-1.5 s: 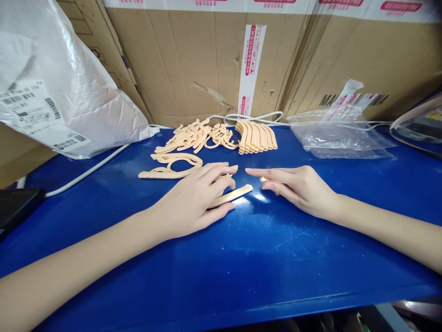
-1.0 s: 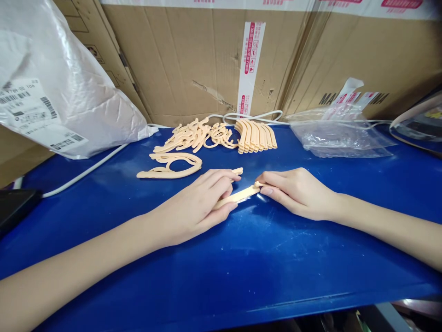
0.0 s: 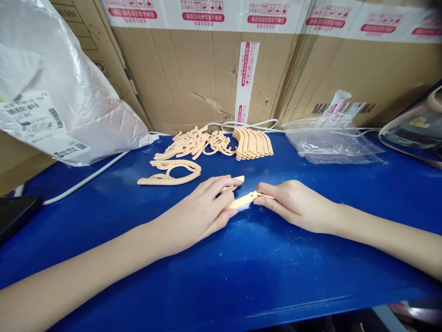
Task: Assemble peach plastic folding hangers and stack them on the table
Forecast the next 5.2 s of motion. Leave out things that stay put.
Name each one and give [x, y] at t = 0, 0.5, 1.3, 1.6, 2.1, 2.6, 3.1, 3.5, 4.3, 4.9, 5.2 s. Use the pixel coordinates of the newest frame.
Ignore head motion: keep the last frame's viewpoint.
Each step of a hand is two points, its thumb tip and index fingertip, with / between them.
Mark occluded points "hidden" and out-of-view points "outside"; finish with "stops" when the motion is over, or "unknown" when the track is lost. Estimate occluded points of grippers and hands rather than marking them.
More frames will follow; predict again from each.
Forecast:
peach plastic folding hanger: [234, 201] [237, 202] [238, 204] [238, 204] [237, 203] [238, 204] [238, 204] [238, 204] [227, 217] [227, 207] [228, 210]
peach hanger end piece with clip: [266, 196] [266, 197] [265, 201] hidden hidden hidden [268, 204] [269, 205] [268, 224] [259, 219] [258, 224]
left hand: [235, 210]/[231, 214] [236, 211]/[234, 215] [236, 212]/[232, 217] [236, 213]/[232, 216] [236, 213]/[234, 216] [236, 213]/[234, 217] [236, 214]/[233, 219] [237, 214]/[234, 218] [231, 204]/[229, 207] [225, 196]/[230, 184] [226, 198]/[229, 187]
right hand: [253, 200]/[267, 208] [256, 203]/[266, 208] [256, 206]/[266, 208] [256, 207]/[267, 207] [257, 207]/[267, 205] [258, 207]/[267, 205] [257, 206]/[268, 203] [256, 207]/[267, 207] [258, 231]/[266, 226] [266, 219]/[251, 219] [265, 216]/[253, 223]

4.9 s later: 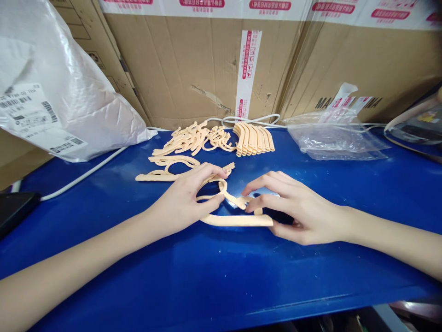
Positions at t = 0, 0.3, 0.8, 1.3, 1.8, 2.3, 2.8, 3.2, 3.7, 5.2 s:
peach plastic folding hanger: [226, 204] [227, 207] [227, 213] [228, 208] [233, 202] [238, 202] [245, 204] [242, 205] [240, 195] [242, 202]
peach hanger end piece with clip: [259, 217] [259, 221] [260, 231] [255, 217] [258, 200] [251, 185] [240, 184] [231, 190] [224, 183] [226, 190]
left hand: [224, 193]/[229, 180] [226, 195]/[229, 183] [226, 197]/[228, 187] [228, 202]/[230, 190] [220, 186]/[233, 185] [215, 193]/[234, 180] [224, 210]/[236, 181] [236, 232]/[239, 179] [235, 219]/[236, 175] [233, 221]/[240, 183]
right hand: [267, 217]/[251, 216] [265, 214]/[253, 221] [262, 249]/[249, 228] [265, 223]/[243, 221] [270, 203]/[249, 204] [265, 191]/[256, 189] [258, 203]/[250, 192] [256, 231]/[241, 188] [259, 190]/[268, 200] [260, 197]/[270, 205]

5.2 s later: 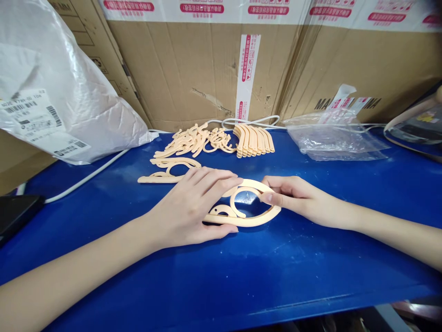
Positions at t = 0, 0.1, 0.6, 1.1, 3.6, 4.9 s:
peach plastic folding hanger: [243, 203] [243, 203] [227, 179] [176, 165] hidden [171, 168]
peach hanger end piece with clip: [227, 191] [227, 191] [191, 175] [157, 160] hidden [161, 160]
left hand: [234, 221]/[241, 184] [235, 222]/[240, 184] [223, 197]/[227, 158] [172, 176]/[172, 144] unknown
right hand: [261, 198]/[270, 206] [261, 198]/[269, 205] [272, 164]/[260, 182] [258, 197]/[251, 193] stops

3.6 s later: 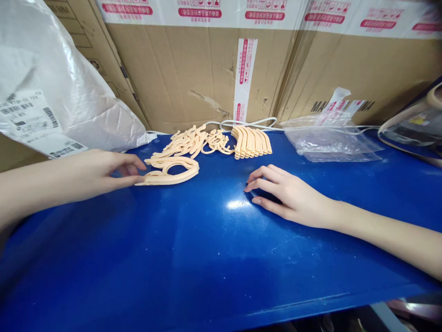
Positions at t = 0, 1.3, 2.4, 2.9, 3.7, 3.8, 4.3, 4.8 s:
pair of curved peach hanger arms: [265, 141] [265, 141] [265, 141] [265, 141] [266, 140] [269, 140] [275, 141] [290, 164]
right hand: [256, 200]/[247, 194] [257, 201]/[247, 195] [257, 202]/[247, 196] [259, 196]/[249, 188] [271, 159]/[267, 150] [271, 158]/[270, 151] [278, 154]/[282, 149] [287, 185]/[289, 185]

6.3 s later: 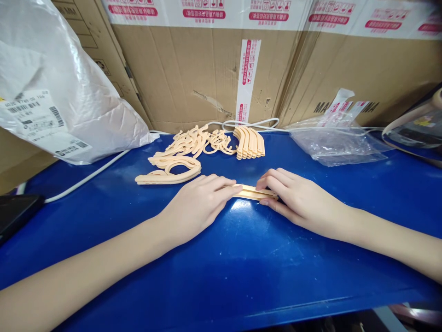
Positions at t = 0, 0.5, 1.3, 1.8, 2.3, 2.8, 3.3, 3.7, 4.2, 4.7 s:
peach plastic hanger hook: hidden hidden [222, 144] [221, 145] [219, 153] [217, 168] stops
left hand: [232, 196]/[242, 190] [233, 194]/[238, 191] [232, 192]/[236, 189] [233, 190]/[236, 186] [231, 192]/[233, 186] [171, 136]/[169, 137] [168, 148]/[160, 151] [167, 149]/[160, 152] [165, 150]/[160, 154] [164, 146]/[159, 149]
right hand: [263, 199]/[260, 196] [262, 201]/[254, 191] [233, 145]/[231, 147] [215, 138]/[219, 140] [216, 150]/[218, 154] [222, 178]/[225, 177] stops

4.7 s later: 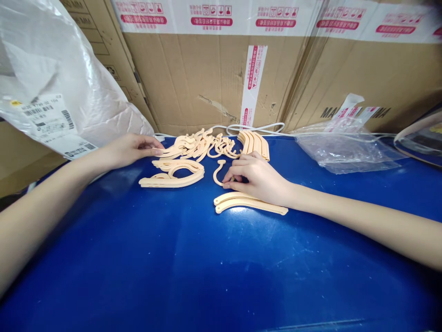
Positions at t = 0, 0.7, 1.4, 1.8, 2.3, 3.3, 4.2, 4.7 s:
pair of peach hanger end pieces: [175, 148] [222, 148] [292, 163] [288, 173] [273, 179] [277, 180] [306, 190] [301, 200]
left hand: [168, 150]/[163, 152] [209, 161]/[209, 163] [162, 163]/[160, 152] [160, 167]/[161, 158] [168, 162]/[160, 162] [234, 204]/[238, 194] [266, 267]/[287, 226] [269, 281]/[289, 233]
right hand: [225, 183]/[226, 186] [227, 159]/[229, 174] [284, 161]/[285, 174] [277, 173]/[291, 183] [270, 182]/[287, 188] [267, 188]/[271, 180] [283, 172]/[289, 186] [279, 176]/[282, 188]

